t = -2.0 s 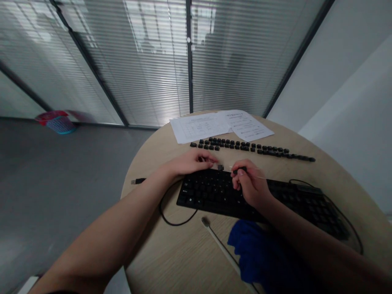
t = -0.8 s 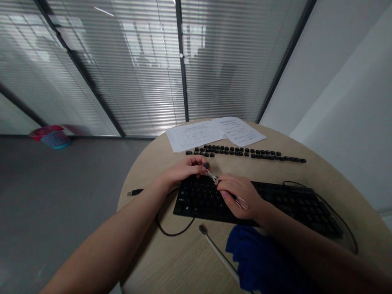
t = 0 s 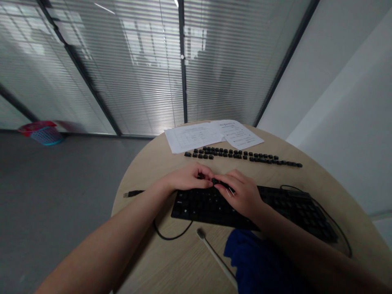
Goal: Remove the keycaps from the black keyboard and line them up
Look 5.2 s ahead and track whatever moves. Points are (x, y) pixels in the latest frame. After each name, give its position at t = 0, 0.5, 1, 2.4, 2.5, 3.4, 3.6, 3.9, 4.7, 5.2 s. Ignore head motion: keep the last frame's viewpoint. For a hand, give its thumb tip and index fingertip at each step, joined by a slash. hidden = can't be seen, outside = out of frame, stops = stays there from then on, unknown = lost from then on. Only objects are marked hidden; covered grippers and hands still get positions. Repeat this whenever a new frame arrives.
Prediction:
wire keycap puller: (225, 185) (233, 177) hidden hidden hidden (265, 171) (254, 171) (237, 182) (232, 186) (234, 185)
black keycap: (214, 180) (220, 172) (225, 167) (219, 156) stops
left hand: (212, 187)/(214, 188) (207, 181)/(211, 176) (204, 187)/(207, 184) (205, 186)/(208, 182) (204, 186)/(207, 183) (203, 166)/(203, 174) (200, 166)/(203, 173) (200, 172)/(206, 176) (212, 190)/(215, 183) (211, 190)/(216, 183)
right hand: (217, 184)/(213, 179) (222, 177)/(221, 174) (226, 169)/(226, 169) (219, 157)/(218, 157) (219, 157)/(217, 158) (272, 144)/(259, 169) (251, 159)/(252, 171) (237, 177)/(240, 182) (228, 182)/(229, 189) (231, 178)/(231, 189)

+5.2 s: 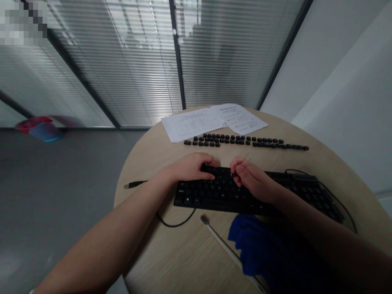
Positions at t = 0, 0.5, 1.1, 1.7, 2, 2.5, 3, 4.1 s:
wire keycap puller: (236, 171) (235, 171) (234, 175) (234, 175) (237, 175) (237, 175) (243, 167) (235, 165)
black keycap: hidden hidden hidden hidden hidden hidden (224, 165) (208, 152)
left hand: (213, 177)/(217, 170) (213, 178)/(218, 170) (213, 178)/(218, 170) (213, 178)/(218, 169) (213, 178)/(218, 170) (213, 178)/(217, 170) (214, 175)/(219, 168) (208, 157)/(211, 152)
right hand: (233, 164)/(233, 175) (234, 157)/(233, 171) (231, 170)/(232, 179) (228, 178)/(231, 183) (232, 175)/(232, 181) (232, 176)/(232, 181) (242, 167)/(236, 171) (241, 176)/(231, 175)

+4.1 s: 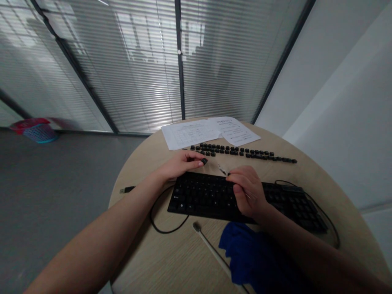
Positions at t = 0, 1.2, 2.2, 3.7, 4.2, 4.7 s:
wire keycap puller: (228, 175) (233, 185) hidden (241, 175) (243, 176) (238, 182)
black keycap: (204, 161) (222, 180) (219, 155) stops
left hand: (204, 166)/(207, 162) (204, 172)/(207, 173) (205, 173)/(208, 172) (206, 174)/(201, 177) (209, 175)/(200, 177) (210, 179)/(201, 178)
right hand: (233, 185)/(225, 184) (226, 181)/(224, 181) (220, 158)/(219, 157) (242, 173)/(242, 174) (248, 163)/(241, 174) (240, 170)/(237, 181)

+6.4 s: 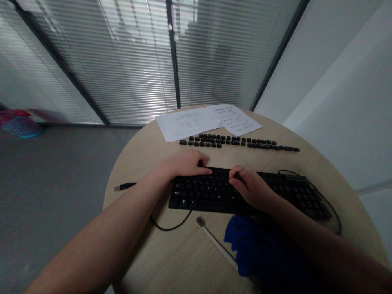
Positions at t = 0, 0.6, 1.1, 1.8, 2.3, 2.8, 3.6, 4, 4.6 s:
wire keycap puller: (236, 176) (240, 175) (241, 175) (240, 177) (246, 171) (240, 175) (237, 176) (238, 174) (242, 177)
black keycap: hidden hidden hidden hidden hidden (222, 164) (217, 159) (213, 148) (225, 167)
left hand: (210, 172)/(201, 170) (210, 171)/(200, 170) (210, 171)/(200, 170) (213, 180)/(204, 170) (213, 181)/(204, 170) (219, 170)/(225, 168) (218, 165)/(217, 163) (214, 154)/(215, 149) (223, 174)/(229, 170)
right hand: (229, 180)/(232, 183) (232, 178)/(233, 181) (232, 180)/(233, 181) (233, 181)/(233, 182) (238, 172)/(238, 176) (240, 180)/(235, 178) (238, 183)/(230, 184) (239, 185)/(227, 180) (236, 176)/(229, 166)

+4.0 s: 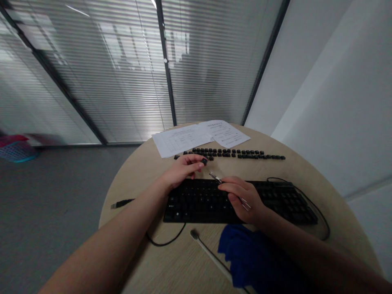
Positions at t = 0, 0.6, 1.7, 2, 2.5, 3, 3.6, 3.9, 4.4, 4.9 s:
wire keycap puller: (227, 185) (230, 187) hidden hidden hidden hidden hidden (241, 156) (237, 178) (236, 182)
black keycap: (204, 162) (215, 179) (224, 164) (218, 160) stops
left hand: (206, 167)/(207, 163) (214, 185)/(220, 181) (204, 187)/(206, 185) (202, 188)/(204, 185) (202, 189)/(204, 184) (202, 188)/(204, 184) (202, 189)/(203, 184) (201, 188)/(203, 185) (205, 190)/(204, 184) (209, 184)/(208, 178)
right hand: (228, 194)/(217, 191) (226, 186)/(218, 177) (226, 166)/(225, 165) (219, 162)/(219, 160) (218, 161)/(216, 156) (218, 160)/(216, 157) (218, 159)/(217, 156) (238, 139)/(232, 150) (235, 180)/(237, 179) (237, 169)/(235, 182)

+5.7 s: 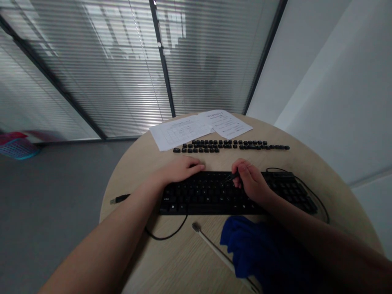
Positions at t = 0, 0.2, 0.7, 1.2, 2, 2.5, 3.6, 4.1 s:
left hand: (204, 167)/(199, 174) (200, 158)/(199, 168) (199, 156)/(195, 167) (205, 171)/(198, 175) (206, 172)/(198, 175) (205, 171)/(197, 174) (208, 186)/(201, 175) (208, 185)/(202, 175)
right hand: (240, 163)/(233, 175) (235, 165)/(232, 176) (236, 164)/(232, 175) (235, 162)/(233, 176) (227, 177)/(231, 186) (228, 179)/(231, 188) (231, 178)/(232, 187) (230, 181)/(231, 187)

